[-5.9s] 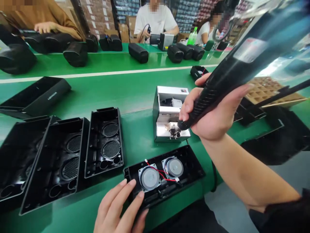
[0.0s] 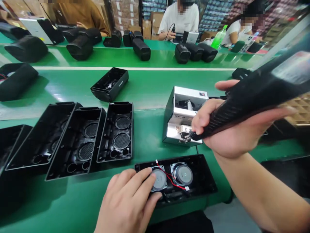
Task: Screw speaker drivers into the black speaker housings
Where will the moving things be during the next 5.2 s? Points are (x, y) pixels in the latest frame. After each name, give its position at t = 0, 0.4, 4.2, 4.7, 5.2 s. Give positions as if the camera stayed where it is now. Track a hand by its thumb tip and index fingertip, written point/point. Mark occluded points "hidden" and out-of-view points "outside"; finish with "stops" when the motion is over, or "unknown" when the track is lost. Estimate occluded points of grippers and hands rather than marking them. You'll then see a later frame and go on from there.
black electric screwdriver: (257, 91) (238, 135) hidden (212, 223) (280, 176)
left hand: (153, 189)/(156, 178) (157, 187)/(166, 176) (160, 187)/(161, 179) (161, 186)/(162, 179) (157, 187)/(161, 179)
right hand: outside/(217, 92) outside/(222, 116) unknown

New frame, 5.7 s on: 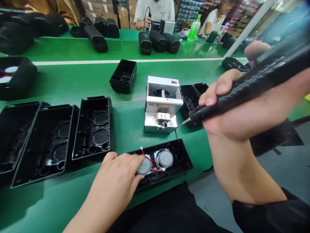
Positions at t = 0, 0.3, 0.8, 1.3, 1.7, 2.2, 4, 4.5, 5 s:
black electric screwdriver: (257, 81) (228, 55) (169, 102) (121, 140) (119, 144) hidden (133, 217) (130, 204) outside
black speaker housing with two drivers: (157, 164) (158, 166) (160, 168) (152, 171) (149, 172) (148, 172) (154, 170) (150, 173) (154, 172)
left hand: (138, 173)/(146, 162) (138, 178)/(137, 160) (145, 194)/(120, 156) (149, 201)/(123, 155) (149, 203)/(123, 155) (150, 202)/(122, 155) (150, 201)/(126, 153) (152, 203)/(126, 153) (149, 201)/(128, 155)

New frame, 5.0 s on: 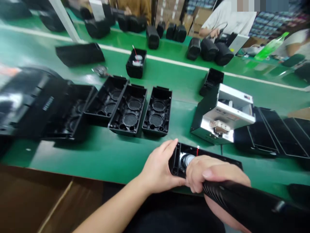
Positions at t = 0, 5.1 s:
black electric screwdriver: (252, 206) (280, 119)
black speaker housing with two drivers: (203, 165) (233, 78)
speaker driver with red wire: (101, 71) (138, 72)
left hand: (192, 186)/(178, 141) (146, 76)/(142, 70)
right hand: (215, 184)/(207, 183) (264, 169)/(264, 166)

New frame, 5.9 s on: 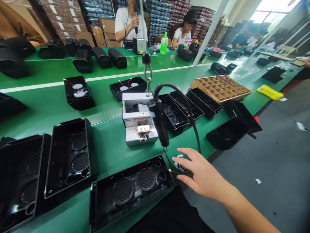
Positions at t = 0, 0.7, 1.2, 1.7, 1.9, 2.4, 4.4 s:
black electric screwdriver: (161, 123) (161, 123) (161, 123) (161, 123) (161, 123) (161, 123) (172, 116)
black speaker housing: (132, 191) (132, 191) (132, 191) (132, 191) (132, 191) (132, 191) (140, 193)
speaker driver with red wire: (36, 180) outside (108, 210) (108, 205) (120, 199) (124, 194) (122, 195)
speaker driver with red wire: (182, 163) (151, 182) (150, 180) (145, 181) (142, 182) (146, 180) (145, 182)
right hand: (182, 171)/(175, 160) (159, 191)/(143, 179) (155, 190)/(143, 175) unknown

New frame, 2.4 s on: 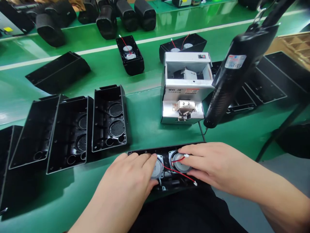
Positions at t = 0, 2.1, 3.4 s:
black electric screwdriver: (232, 76) (271, 77) hidden
left hand: (149, 178)/(157, 160) (159, 192)/(159, 156) (175, 168)/(181, 156)
right hand: (189, 169)/(181, 165) (251, 79)/(249, 64) unknown

